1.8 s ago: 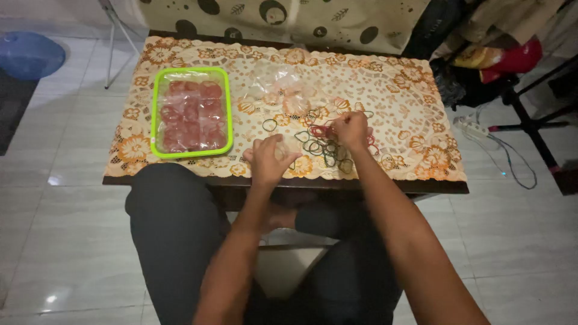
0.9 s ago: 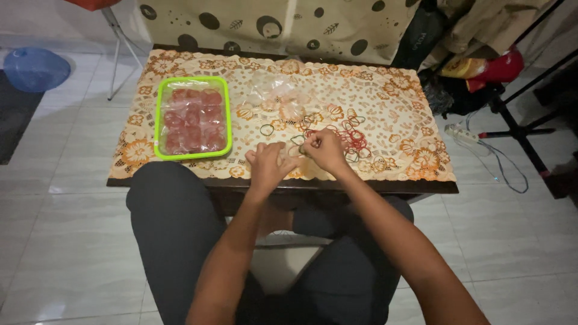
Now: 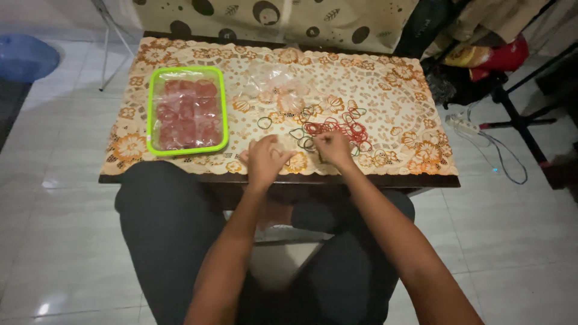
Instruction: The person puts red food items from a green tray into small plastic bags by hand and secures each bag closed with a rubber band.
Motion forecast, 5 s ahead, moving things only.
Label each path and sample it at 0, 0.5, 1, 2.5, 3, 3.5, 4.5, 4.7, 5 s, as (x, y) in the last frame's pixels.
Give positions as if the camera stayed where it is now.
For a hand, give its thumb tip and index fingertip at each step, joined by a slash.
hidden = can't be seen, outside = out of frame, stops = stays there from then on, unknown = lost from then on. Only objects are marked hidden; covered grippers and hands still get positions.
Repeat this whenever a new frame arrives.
red rubber band: hidden hidden (307, 116) (299, 145) (291, 150) (291, 150) hidden hidden hidden
right hand: (313, 144)/(312, 142) (317, 121)/(315, 118) (309, 117)/(309, 115) (301, 141)/(303, 138) (297, 146)/(298, 142) (300, 145)/(299, 142) (339, 125)/(342, 123) (338, 125)/(339, 124) (337, 125)/(338, 126)

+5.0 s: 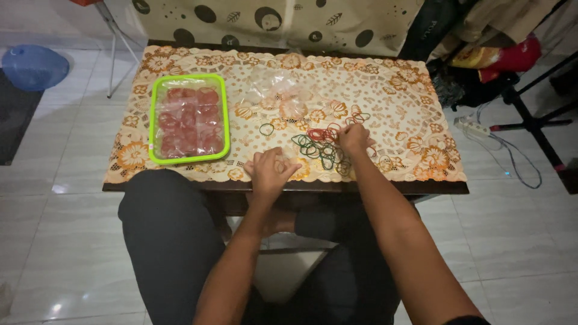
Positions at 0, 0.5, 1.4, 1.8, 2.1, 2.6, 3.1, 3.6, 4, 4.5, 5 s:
small clear plastic bag: (282, 164) (281, 165) (291, 173) (292, 171) (292, 172) (290, 170) (280, 168) (276, 163) (278, 166) (280, 164) (283, 166)
red rubber band: (339, 135) (344, 133) (309, 155) (302, 160) (301, 162) (297, 163) hidden hidden hidden hidden hidden
left hand: (298, 168)/(282, 152) (298, 168)/(281, 152) (308, 177)/(292, 160) (306, 176)/(293, 160) (306, 175)/(292, 160) (303, 175)/(291, 158) (298, 166)/(280, 153) (294, 160)/(271, 150) (298, 166)/(277, 152) (304, 167)/(282, 151) (301, 170)/(283, 153)
right hand: (340, 132)/(342, 133) (347, 129)/(346, 131) (310, 153)/(310, 149) (307, 155)/(306, 152) (306, 157)/(304, 153) (304, 161)/(305, 157) (315, 159)/(316, 157) (333, 140)/(335, 136) (341, 128)/(346, 127) (340, 126)/(341, 129) (335, 132)/(335, 131)

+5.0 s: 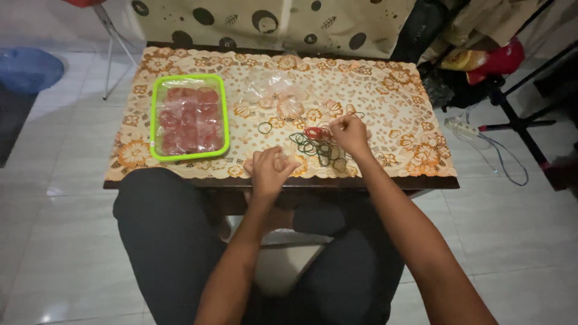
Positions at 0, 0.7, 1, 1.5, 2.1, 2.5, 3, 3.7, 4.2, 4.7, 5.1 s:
small clear plastic bag: (281, 162) (284, 164) (284, 165) (274, 160) (274, 158) (276, 158) (279, 160) (291, 174) (296, 173) (278, 165) (280, 163)
red rubber band: (328, 129) (294, 155) (291, 161) hidden hidden hidden hidden hidden hidden hidden hidden
red rubber band: hidden hidden hidden hidden hidden (327, 131) (336, 131) (311, 169) (302, 170) hidden hidden
left hand: (298, 165)/(281, 149) (301, 168)/(284, 151) (298, 171)/(284, 152) (286, 156)/(266, 147) (293, 159)/(272, 145) (294, 160)/(273, 146) (298, 166)/(277, 148) (304, 179)/(291, 160) (306, 183)/(296, 162) (298, 165)/(276, 152) (301, 166)/(280, 150)
right hand: (331, 130)/(331, 128) (301, 156)/(301, 151) (298, 158)/(296, 153) (321, 153)/(318, 150) (326, 129)/(328, 127) (325, 133)/(327, 131) (341, 128)/(340, 127) (312, 166)/(313, 162) (308, 172)/(307, 168) (326, 155)/(324, 151) (328, 139)/(331, 137)

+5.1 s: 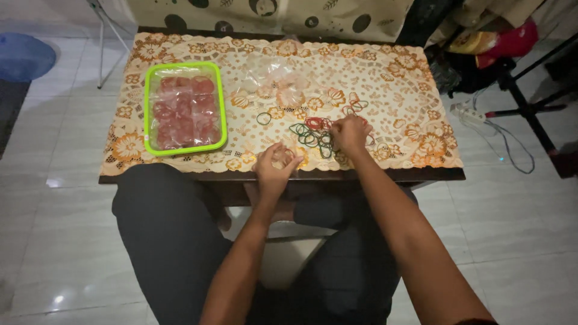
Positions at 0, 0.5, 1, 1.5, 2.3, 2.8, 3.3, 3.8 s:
small clear plastic bag: (282, 157) (284, 158) (284, 159) (284, 159) (292, 166) stops
red rubber band: hidden hidden (332, 130) (339, 123) (312, 162) (309, 155) (304, 158) (301, 161)
left hand: (303, 160)/(282, 144) (305, 161)/(284, 143) (304, 162)/(283, 144) (302, 162)/(282, 143) (306, 175)/(294, 153) (311, 173)/(293, 152) (306, 168)/(290, 148) (308, 173)/(296, 152)
right hand: (332, 130)/(334, 128) (331, 129)/(332, 129) (330, 132)/(331, 131) (335, 123)/(335, 122) (317, 157)/(313, 153) (313, 148)/(310, 146) (310, 154)/(306, 150) (308, 158)/(310, 149)

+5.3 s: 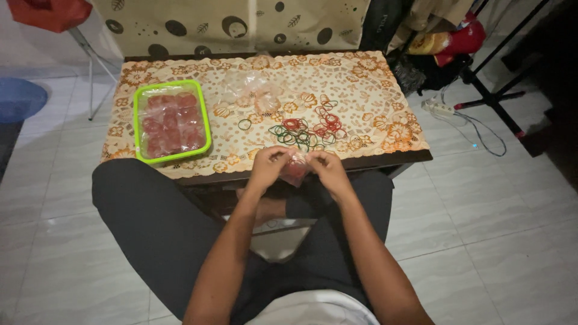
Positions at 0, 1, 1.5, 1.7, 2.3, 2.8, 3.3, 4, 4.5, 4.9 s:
small clear plastic bag: (294, 170) (291, 163) (290, 163) (288, 161) (267, 154) (195, 124) (175, 130) (175, 136) (169, 124) (169, 124)
left hand: (295, 152)/(296, 149) (290, 148)/(290, 145) (289, 150)/(288, 147) (283, 150)/(283, 146) (256, 142)/(258, 139) (185, 109)/(187, 107) (158, 123)/(159, 122) (165, 142)/(167, 130) (191, 110)/(189, 106) (215, 105)/(216, 104)
right hand: (306, 157)/(304, 155) (292, 152)/(291, 148) (290, 152)/(288, 148) (292, 151)/(291, 148) (279, 143)/(279, 140) (216, 110)/(216, 104) (181, 120)/(174, 118) (168, 144)/(170, 130) (219, 117)/(220, 111) (225, 112)/(228, 107)

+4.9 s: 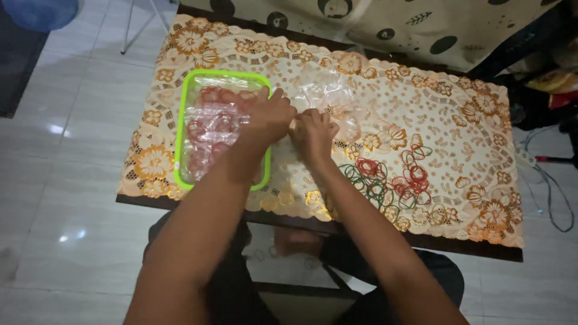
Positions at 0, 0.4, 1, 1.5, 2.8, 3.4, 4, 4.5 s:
small clear plastic bag: (305, 107) (305, 107) (302, 107) (302, 108) (359, 201) (348, 247) (338, 253) (339, 257)
left hand: (285, 125)/(286, 121) (284, 117)/(284, 116) (283, 125)/(281, 114) (279, 117)/(279, 117) (357, 193)/(359, 184) (344, 227)/(344, 223) (335, 235)/(334, 228) (343, 244)/(343, 234)
right hand: (291, 129)/(297, 123) (294, 122)/(297, 124) (289, 125)/(291, 124) (289, 127)/(291, 126) (374, 189)/(370, 185) (365, 238)/(361, 235) (353, 245)/(349, 240) (358, 242)/(352, 239)

